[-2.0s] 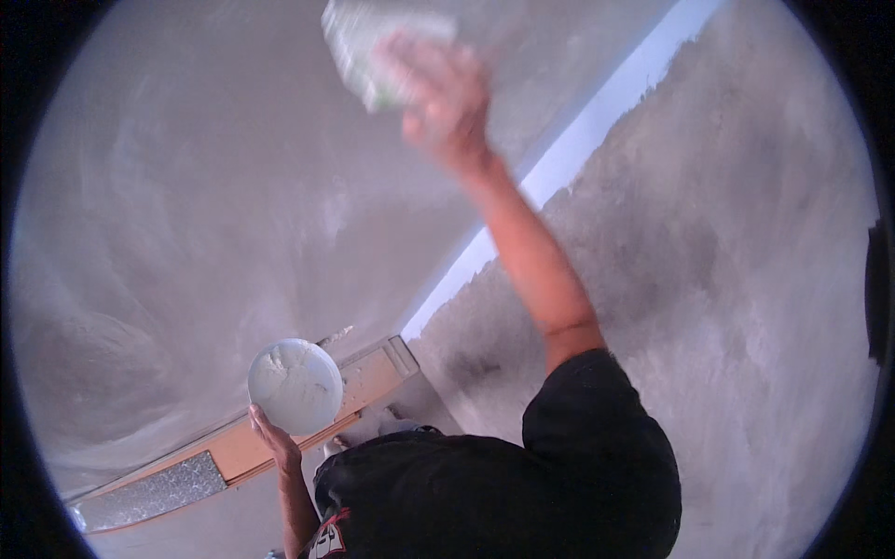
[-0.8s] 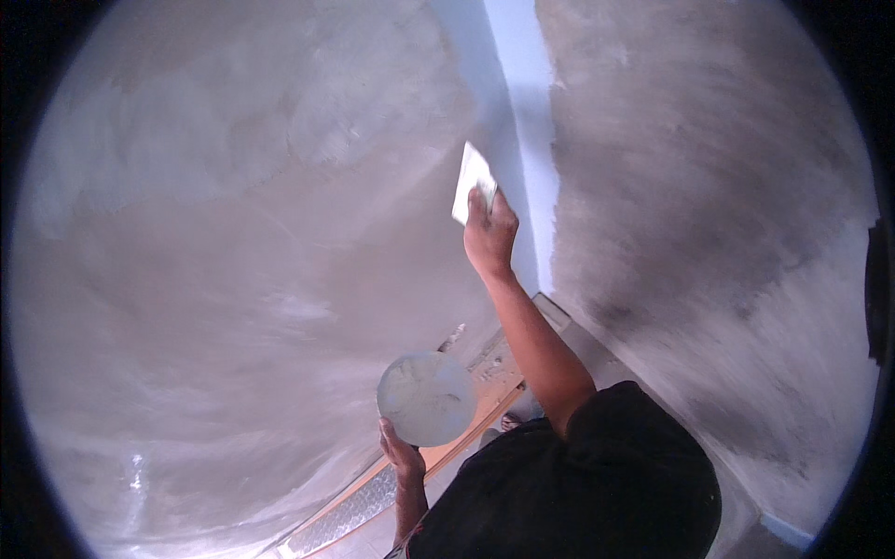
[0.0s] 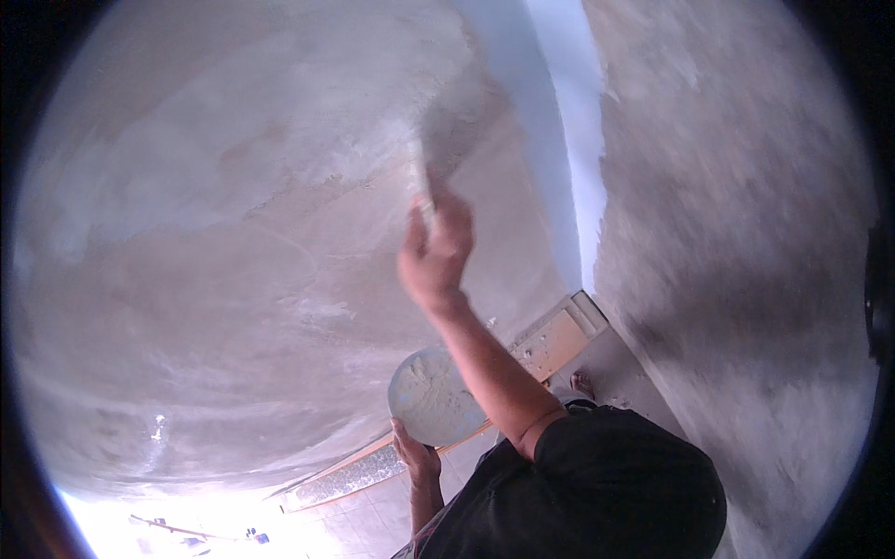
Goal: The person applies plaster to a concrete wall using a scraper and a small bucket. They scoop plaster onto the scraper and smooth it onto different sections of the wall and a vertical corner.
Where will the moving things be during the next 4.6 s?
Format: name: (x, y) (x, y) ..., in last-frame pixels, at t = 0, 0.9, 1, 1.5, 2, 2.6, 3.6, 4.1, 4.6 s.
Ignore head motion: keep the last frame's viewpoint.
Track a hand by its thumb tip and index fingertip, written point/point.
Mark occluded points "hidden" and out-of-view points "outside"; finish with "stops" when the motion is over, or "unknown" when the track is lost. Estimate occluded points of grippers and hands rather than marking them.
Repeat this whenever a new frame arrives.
small round plaster bucket: (434, 398) (432, 369) (432, 363) (436, 359) (441, 359) (447, 360) stops
white plaster scraper: (427, 175) (487, 301) (486, 287) (492, 343) (500, 345) (488, 334) (460, 343) (462, 348) (457, 364)
left hand: (392, 418)/(408, 405) (381, 388)/(395, 372) (381, 385)/(396, 368) (383, 387)/(400, 371) (389, 393)/(407, 377) (402, 398)/(413, 377) (409, 393)/(421, 379) stops
right hand: (404, 219)/(415, 179) (497, 303)/(495, 297) (496, 291)/(494, 285) (499, 337)/(500, 332) (506, 338)/(508, 332) (493, 327)/(495, 326) (467, 350)/(462, 334) (468, 355)/(464, 340) (468, 364)/(465, 359)

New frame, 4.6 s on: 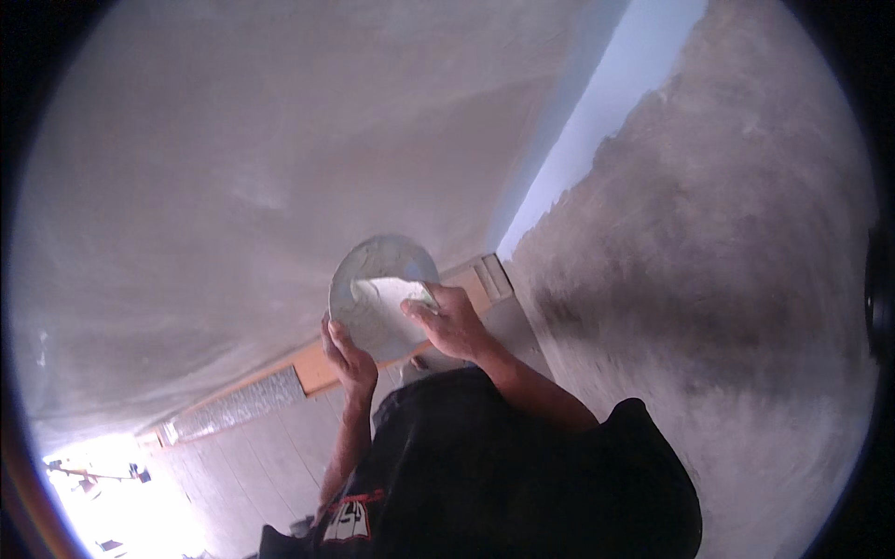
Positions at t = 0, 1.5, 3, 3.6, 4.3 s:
small round plaster bucket: (383, 296) (349, 301) (355, 297) stops
white plaster scraper: (394, 299) (530, 34) outside outside outside
left hand: (331, 322)/(342, 305) (299, 330)/(311, 312) (303, 325)/(315, 306) stops
right hand: (409, 302)/(404, 295) (499, 60)/(524, 37) outside outside outside

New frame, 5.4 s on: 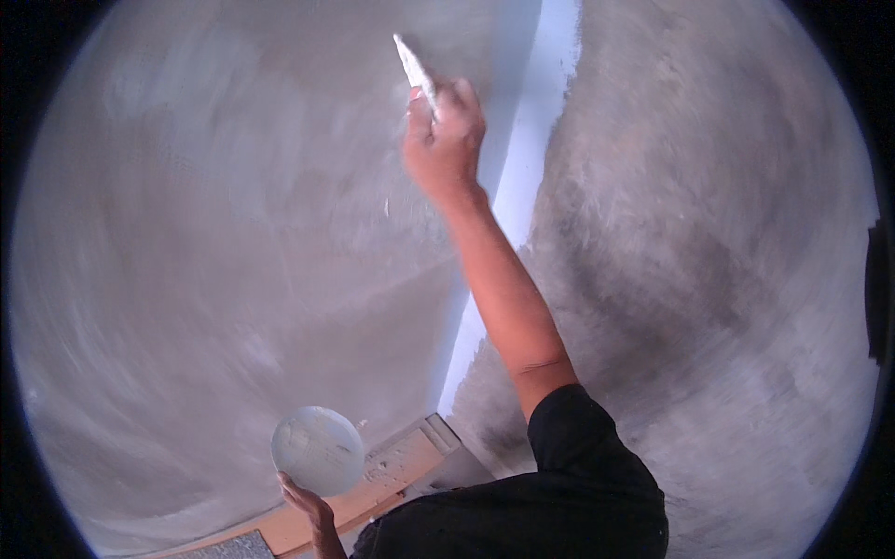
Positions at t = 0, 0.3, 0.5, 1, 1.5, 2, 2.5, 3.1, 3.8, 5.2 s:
white plaster scraper: (417, 73) (418, 114) (418, 141) (421, 203) (417, 230) (414, 255) (405, 273) (448, 245) (406, 155) hidden
right hand: (431, 89)/(436, 68) outside (479, 10)/outside (459, 216)/(422, 195) (452, 75)/(441, 52) (443, 275)/(426, 254) (421, 294)/(414, 268) (450, 252)/(450, 246) (405, 177)/(412, 165) (480, 75)/(479, 60)

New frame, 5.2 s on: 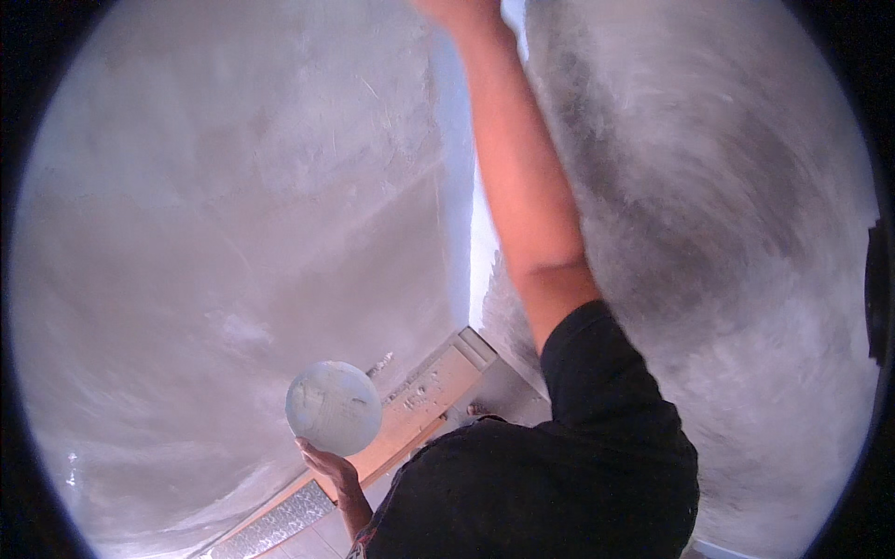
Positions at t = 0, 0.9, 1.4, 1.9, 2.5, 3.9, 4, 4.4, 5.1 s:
white plaster scraper: hidden (443, 183) (286, 197) (324, 183) (372, 169) outside outside hidden hidden
right hand: outside (441, 200)/(441, 189) (305, 233)/(297, 199) outside (381, 199)/(379, 173) (224, 7)/outside outside unknown

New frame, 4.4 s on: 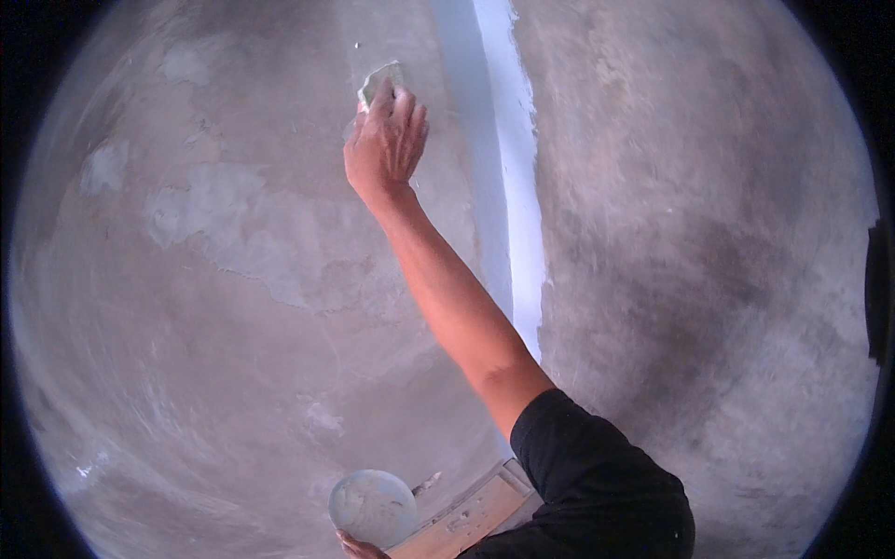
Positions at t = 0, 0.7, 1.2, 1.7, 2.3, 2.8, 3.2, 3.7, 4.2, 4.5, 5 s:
white plaster scraper: (380, 85) (377, 14) (325, 25) hidden hidden (400, 99) (395, 79) (389, 55) (392, 61) (393, 64) (414, 120)
right hand: (360, 111)/(390, 79) (353, 36)/(381, 8) (315, 53)/(334, 20) outside outside (429, 108)/(405, 94) outside (412, 58)/(404, 41) outside (424, 74)/(410, 59) (455, 140)/(433, 119)

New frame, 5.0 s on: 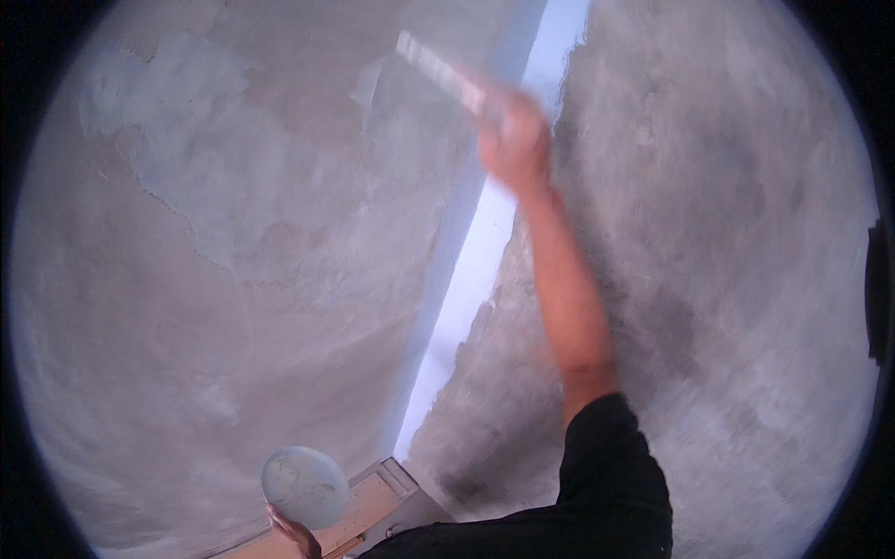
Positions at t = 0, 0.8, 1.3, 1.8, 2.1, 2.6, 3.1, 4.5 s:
small round plaster bucket: (305, 488) (293, 495) (299, 491) (295, 486) (297, 485) (300, 490) (296, 490) (291, 508)
white plaster scraper: (439, 71) (369, 208) (401, 126) (441, 46) (466, 6) outside outside (418, 275)
left hand: (268, 511)/(273, 499) (258, 517)/(261, 505) (260, 503)/(263, 490) (257, 495)/(260, 484) (255, 495)/(258, 483) (258, 496)/(262, 484) (261, 501)/(263, 489) (252, 527)/(262, 519)
right hand: (473, 114)/(463, 80) (407, 230)/(370, 217) outside outside (494, 32)/(488, 12) outside outside (414, 303)/(421, 289)

